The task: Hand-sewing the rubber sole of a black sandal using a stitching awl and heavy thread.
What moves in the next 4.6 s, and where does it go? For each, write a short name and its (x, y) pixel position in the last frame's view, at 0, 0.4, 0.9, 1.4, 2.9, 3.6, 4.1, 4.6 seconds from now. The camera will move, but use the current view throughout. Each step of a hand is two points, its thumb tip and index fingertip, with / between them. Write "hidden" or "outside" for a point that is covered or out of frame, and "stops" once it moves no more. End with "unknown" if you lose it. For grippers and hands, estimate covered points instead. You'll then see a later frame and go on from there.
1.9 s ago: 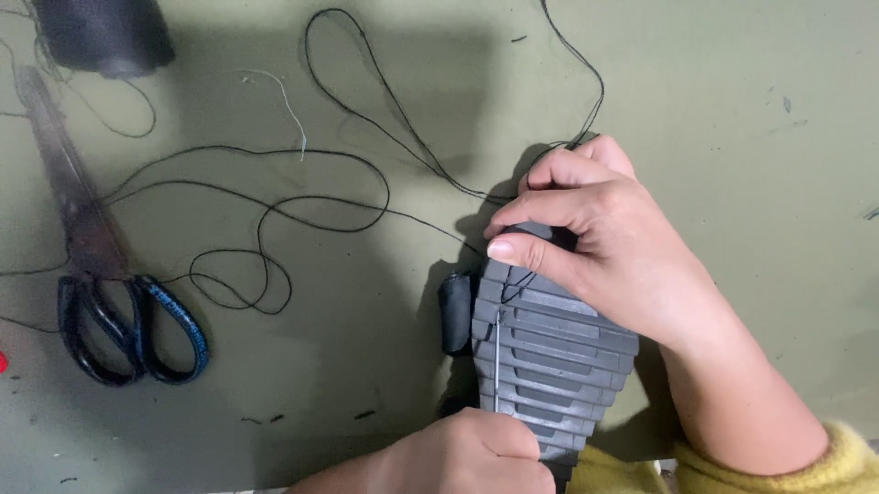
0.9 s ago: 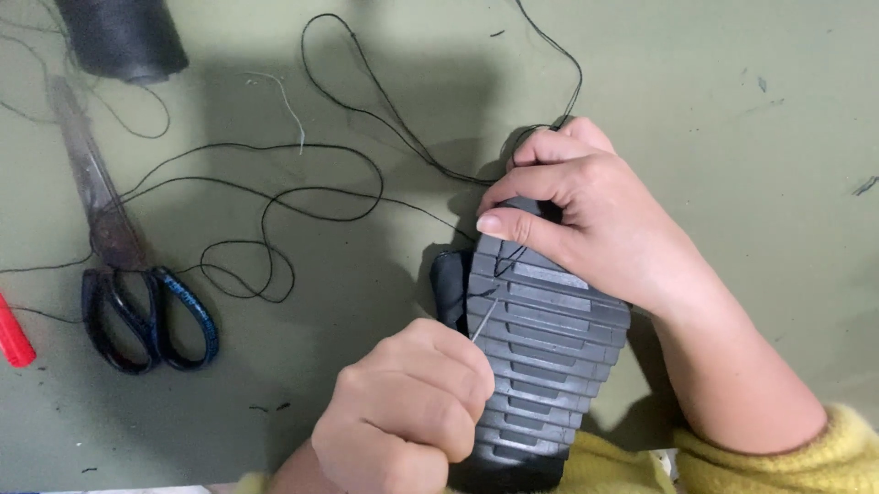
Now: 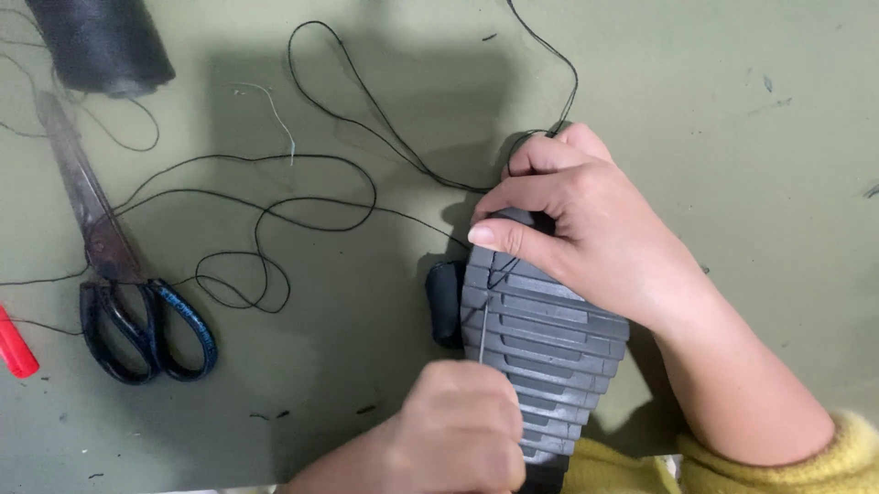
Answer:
wooden-handled stitching awl: (481, 357) (475, 378) (475, 352) (483, 373) (474, 358) (471, 388) stops
left hand: (519, 469)/(487, 479) (493, 471)/(455, 489) (510, 458)/(466, 473) (522, 455)/outside (504, 448)/(462, 476) (494, 489)/outside (500, 482)/outside (503, 473)/(461, 491)

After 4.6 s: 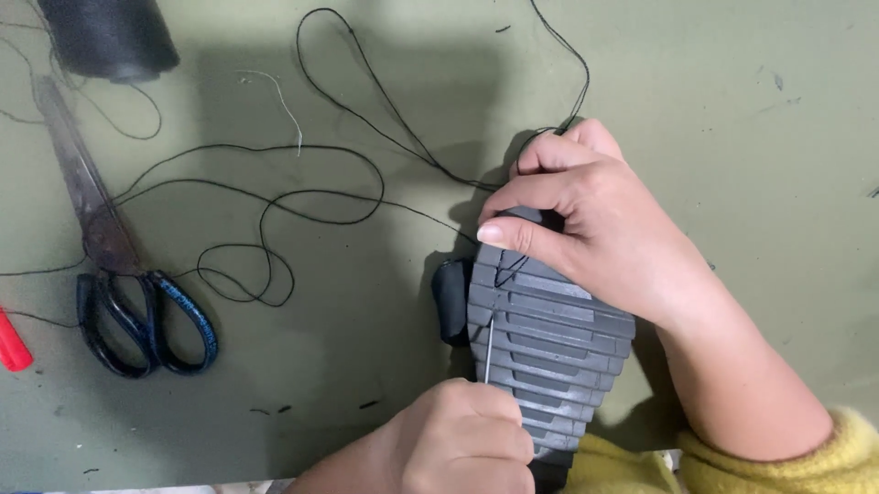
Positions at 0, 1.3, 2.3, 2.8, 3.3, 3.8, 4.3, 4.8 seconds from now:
black sandal with ridged rubber sole: (547, 340) (540, 352) (536, 356) (528, 362) (533, 364) stops
wooden-handled stitching awl: (486, 377) (486, 402) (486, 402) (447, 397) (327, 399) (465, 425) (472, 407) (469, 397)
left hand: (515, 466)/(470, 484) (523, 483)/outside (512, 488)/outside outside (282, 421)/(318, 438) outside outside outside
right hand: (483, 235)/(481, 227) (475, 252)/(469, 239) (473, 253)/(468, 240) (473, 253)/(467, 238) (477, 252)/(471, 237) stops

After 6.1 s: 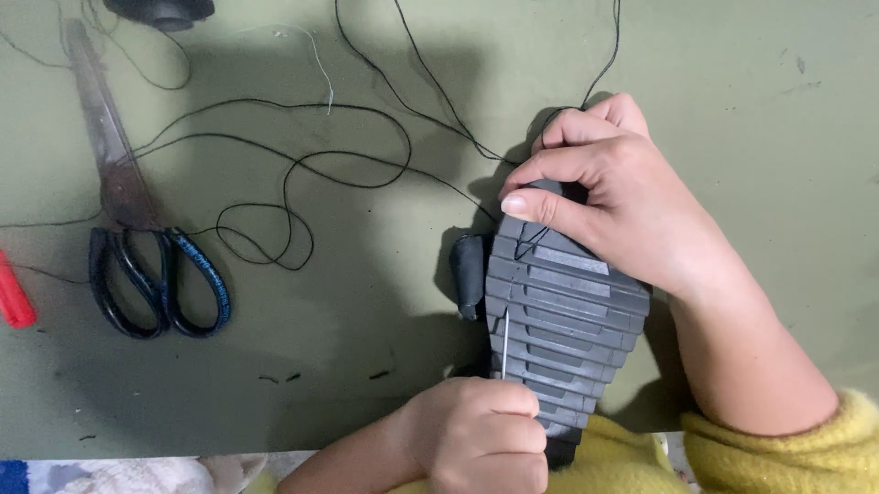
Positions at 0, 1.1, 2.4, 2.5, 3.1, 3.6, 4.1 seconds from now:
black sandal with ridged rubber sole: (563, 318) (562, 320) (539, 360) (539, 358) (547, 342) stops
wooden-handled stitching awl: (504, 373) (497, 413) (394, 486) (393, 479) (407, 420) (409, 412) (398, 480)
heavy black thread: (475, 143) (475, 143) (551, 187) (551, 184) (556, 170) (556, 178) (715, 278)
left hand: (525, 465)/(480, 484) (501, 446)/(480, 443) outside outside outside outside (422, 427)/(404, 446)
right hand: (508, 208)/(499, 199) (521, 198)/(512, 176) (531, 349)/(537, 343) (530, 349)/(538, 352) (528, 352)/(535, 368) (536, 394)/(550, 409) (732, 363)/(761, 338)

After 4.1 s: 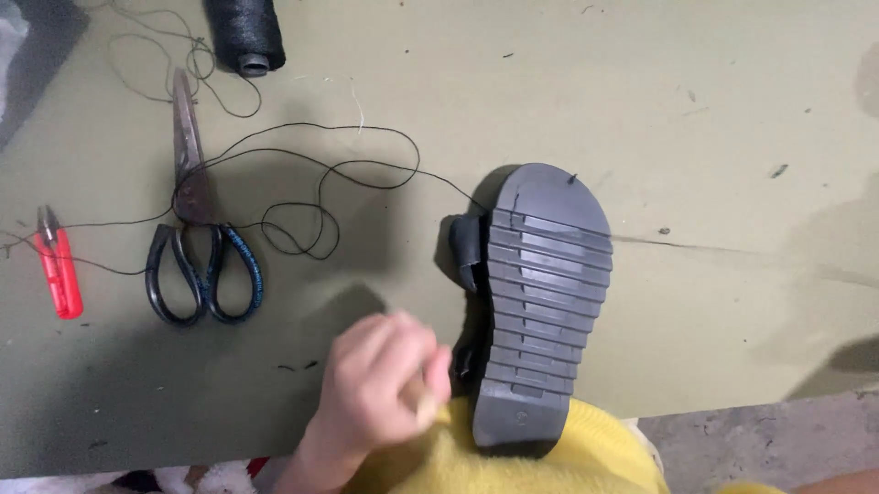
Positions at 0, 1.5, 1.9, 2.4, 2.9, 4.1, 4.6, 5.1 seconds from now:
black sandal with ridged rubber sole: (538, 305) (490, 286) (500, 269) (508, 263) (515, 260) (540, 283) stops
wooden-handled stitching awl: (415, 391) (270, 433) (462, 244) (470, 206) (478, 180) (533, 149) (475, 187) (427, 219)
right hand: (685, 312)/(699, 281) (503, 327)/(510, 255) (544, 283)/(552, 281) (548, 280)/(564, 275) (544, 291)/(554, 285) (552, 208)/(502, 115) (482, 182)/(472, 165) (494, 197)/(470, 187)

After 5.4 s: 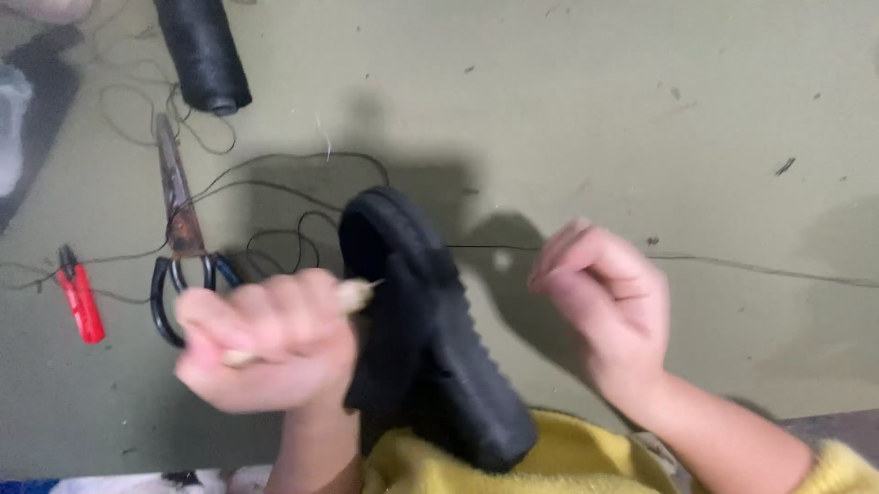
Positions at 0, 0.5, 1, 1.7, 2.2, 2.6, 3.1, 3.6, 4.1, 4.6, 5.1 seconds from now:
black sandal with ridged rubber sole: (429, 329) (442, 374) (508, 373) (591, 477) (594, 477) (594, 475) (590, 459) (583, 453) (563, 387) (514, 285) (516, 274)
wooden-handled stitching awl: (343, 298) (333, 305) (419, 290) (455, 421) (468, 445) (473, 448) (481, 436) (479, 430) (459, 346) (412, 258) (417, 248)
heavy black thread: (666, 257) (666, 257) (666, 257) (666, 257) (666, 257) (666, 257) (666, 257) (666, 257) (666, 257) (604, 194) (517, 194)
left hand: (227, 328)/(255, 342) (279, 275)/(305, 280) (410, 240)/(433, 263) (455, 449)/(440, 425) (471, 465)/(458, 440) (475, 468)/(469, 448) (485, 454)/(476, 424) (482, 446)/(474, 417) (465, 365)/(441, 367) (414, 262)/(407, 281) (420, 262)/(411, 268)
right hand: (537, 281)/(534, 289) (448, 416)/(453, 253) (471, 421)/(531, 271) outside/(523, 318) outside/(522, 341) outside/(524, 331) (615, 469)/(526, 317) (592, 445)/(514, 309) (547, 353)/(496, 232) (603, 205)/(598, 177) (501, 226)/(504, 219)

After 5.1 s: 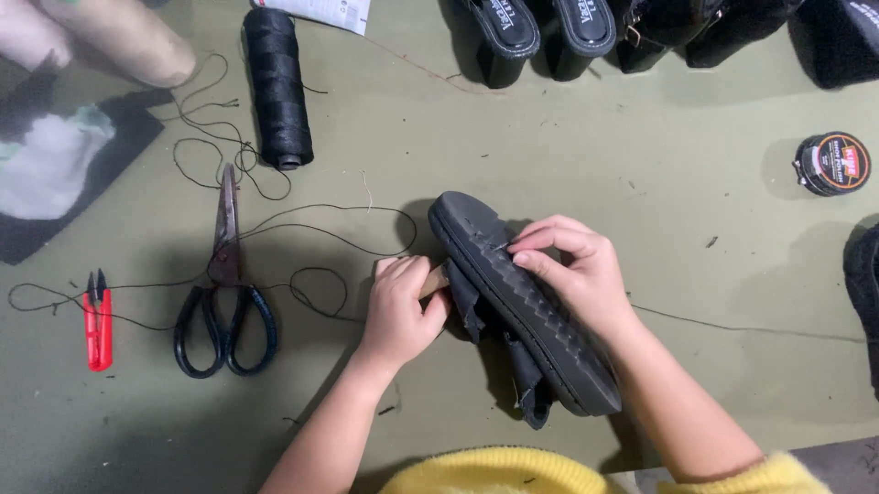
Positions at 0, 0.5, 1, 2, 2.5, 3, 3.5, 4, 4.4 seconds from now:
wooden-handled stitching awl: (434, 281) (434, 283) (430, 289) (431, 278) (434, 274) (434, 276) (452, 293) (460, 305) (463, 301)
heavy black thread: (511, 248) (604, 249) (570, 213) (515, 233) (519, 234) (524, 237) (536, 237) (525, 249) (517, 243)
left hand: (435, 293)/(428, 298) (427, 292)/(411, 300) (423, 299)/(407, 303) (445, 285)/(431, 273) (445, 282)/(436, 271) (446, 283)/(436, 270) (454, 303)/(448, 302) (462, 314)/(457, 316) (463, 312)/(460, 318)
right hand: (512, 257)/(513, 253) (607, 238)/(611, 251) (596, 151)/(598, 172) (513, 238)/(523, 230) (512, 239)/(522, 233) (522, 245)/(527, 239) (537, 298)/(531, 254) (544, 282)/(538, 268) (554, 291)/(524, 263)

